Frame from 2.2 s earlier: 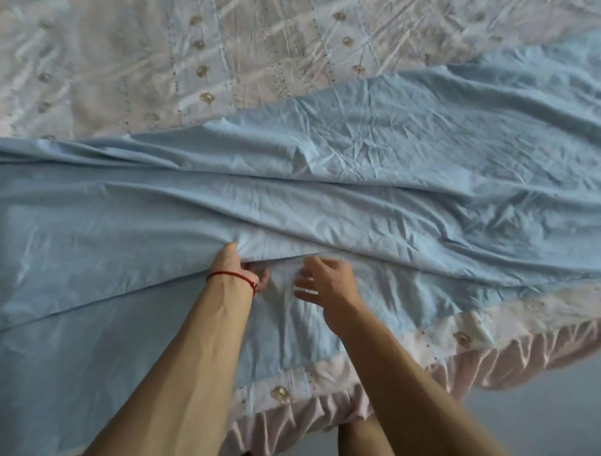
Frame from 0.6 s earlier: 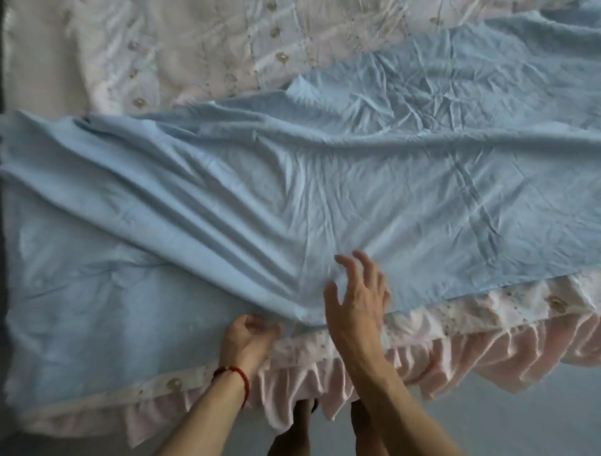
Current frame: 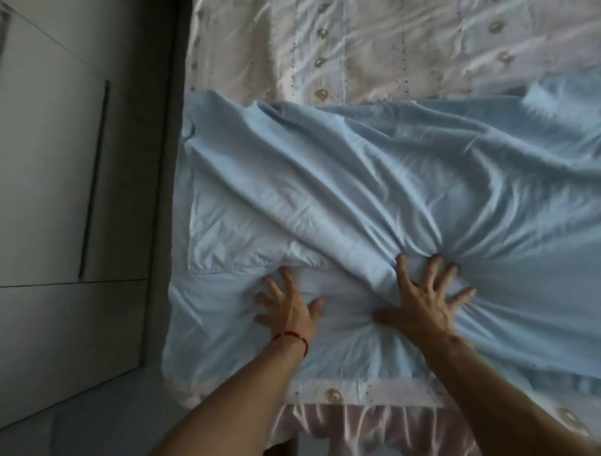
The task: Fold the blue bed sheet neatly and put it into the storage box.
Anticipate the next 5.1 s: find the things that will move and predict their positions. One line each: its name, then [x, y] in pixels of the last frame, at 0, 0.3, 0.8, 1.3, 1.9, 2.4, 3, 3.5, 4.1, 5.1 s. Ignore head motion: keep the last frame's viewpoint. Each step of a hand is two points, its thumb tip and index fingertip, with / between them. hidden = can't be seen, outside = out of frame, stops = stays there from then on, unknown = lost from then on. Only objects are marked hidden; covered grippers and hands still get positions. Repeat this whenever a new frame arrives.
light blue bed sheet: [413, 226] [364, 226] [340, 239] [312, 258] [316, 258] [375, 257] [335, 244] [291, 223] [168, 128] [8, 193]
left hand: [321, 299]/[281, 269] [292, 304]/[269, 275] [203, 251]/[195, 254] [145, 316]/[146, 322] [163, 342]/[157, 358] [170, 262]/[168, 243] [181, 146]/[197, 132] [124, 110]/[154, 108] [71, 60]/[55, 41] [39, 32]/[27, 33]
right hand: [370, 314]/[402, 256] [372, 313]/[404, 259] [353, 309]/[361, 263] [284, 321]/[294, 331] [268, 364]/[273, 379] [209, 359]/[217, 372] [187, 348]/[206, 362] [150, 377]/[153, 381] [34, 450]/outside outside

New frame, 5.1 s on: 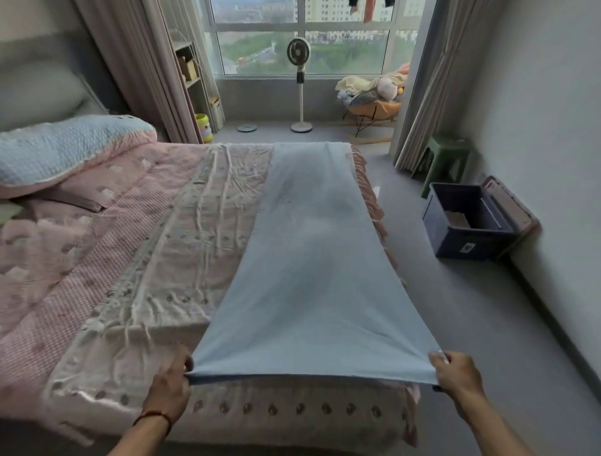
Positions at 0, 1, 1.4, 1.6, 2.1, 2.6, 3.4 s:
light blue bed sheet: [315, 244] [303, 255] [300, 248] [298, 246] [312, 225] [314, 250] [313, 261]
left hand: [175, 385]/[188, 372] [179, 412]/[183, 393] [190, 405]/[200, 389] [190, 403]/[203, 383] [219, 333]/[221, 330] [242, 295]/[240, 306] [246, 294]/[247, 295]
right hand: [431, 359]/[433, 375] [431, 400]/[421, 394] [438, 389]/[426, 384] [435, 386]/[425, 376] [411, 336]/[408, 331] [373, 287]/[379, 296] [375, 294]/[383, 300]

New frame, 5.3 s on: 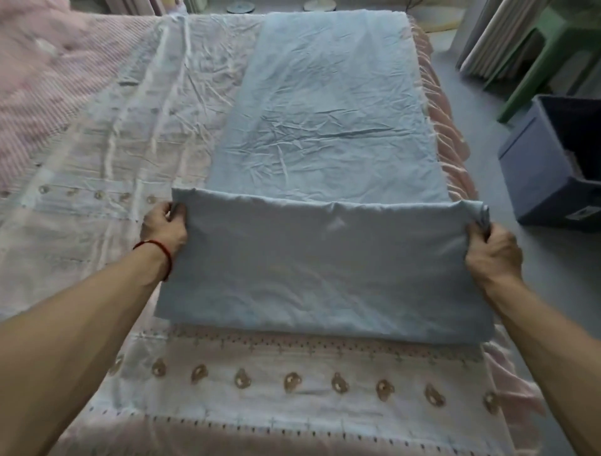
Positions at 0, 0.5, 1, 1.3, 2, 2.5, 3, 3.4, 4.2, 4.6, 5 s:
light blue bed sheet: [329, 174] [328, 185] [327, 193] [335, 193] [315, 169] [310, 177] [326, 182] [345, 153] [337, 96] [306, 116] [295, 126]

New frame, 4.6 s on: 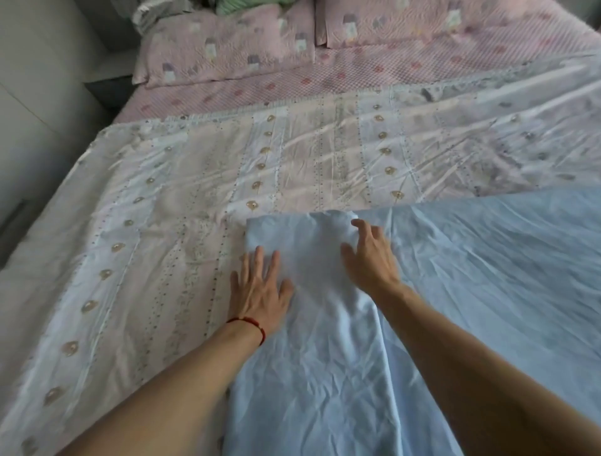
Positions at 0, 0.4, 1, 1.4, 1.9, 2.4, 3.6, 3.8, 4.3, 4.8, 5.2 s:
light blue bed sheet: [423, 315] [399, 300] [408, 301] [441, 339] [454, 373] [466, 364] outside outside [535, 286] [526, 284] [567, 333]
left hand: [287, 277]/[276, 248] [298, 280]/[281, 254] [298, 281]/[282, 254] [294, 277]/[283, 249] [259, 351]/[244, 342] [290, 350]/[274, 298] outside/[450, 392] [465, 324]/[413, 289] [422, 246]/[384, 217] [419, 260]/[381, 233] [420, 325]/[389, 294]
right hand: [345, 244]/[355, 221] [321, 220]/[325, 214] [333, 216]/[343, 197] [324, 329]/[337, 289] [390, 413]/[397, 362] [389, 416]/[395, 360] outside [516, 310]/[509, 260] [468, 272]/[467, 234] [465, 269]/[467, 231] [478, 296]/[470, 250]

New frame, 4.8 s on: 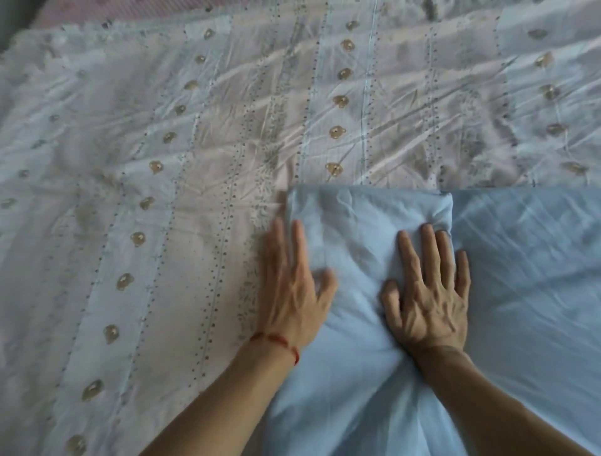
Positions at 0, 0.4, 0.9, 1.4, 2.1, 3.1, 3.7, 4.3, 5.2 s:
light blue bed sheet: [451, 324] [481, 390] [572, 446] outside outside outside outside outside outside
left hand: [328, 271]/[292, 228] [314, 347]/[288, 305] [296, 377]/[268, 367] [446, 450]/[389, 373] outside [515, 256]/[511, 204] [567, 357]/[532, 300] outside outside
right hand: [391, 284]/[409, 234] [381, 334]/[397, 266] outside outside outside [593, 283]/outside outside outside outside

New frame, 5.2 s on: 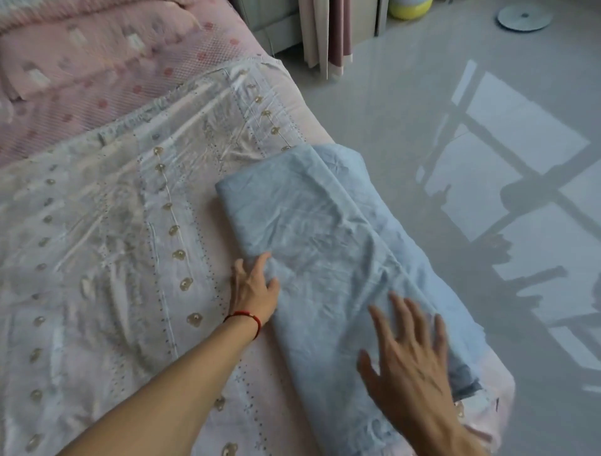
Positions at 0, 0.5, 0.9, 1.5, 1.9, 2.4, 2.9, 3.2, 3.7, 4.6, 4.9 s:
light blue bed sheet: [343, 282] [344, 275] [486, 256] hidden hidden hidden outside outside outside [180, 406] [193, 403]
left hand: [274, 279]/[269, 255] [268, 249]/[265, 232] [234, 190]/[225, 185] unknown
right hand: [360, 362]/[373, 319] [333, 418]/[324, 399] outside unknown

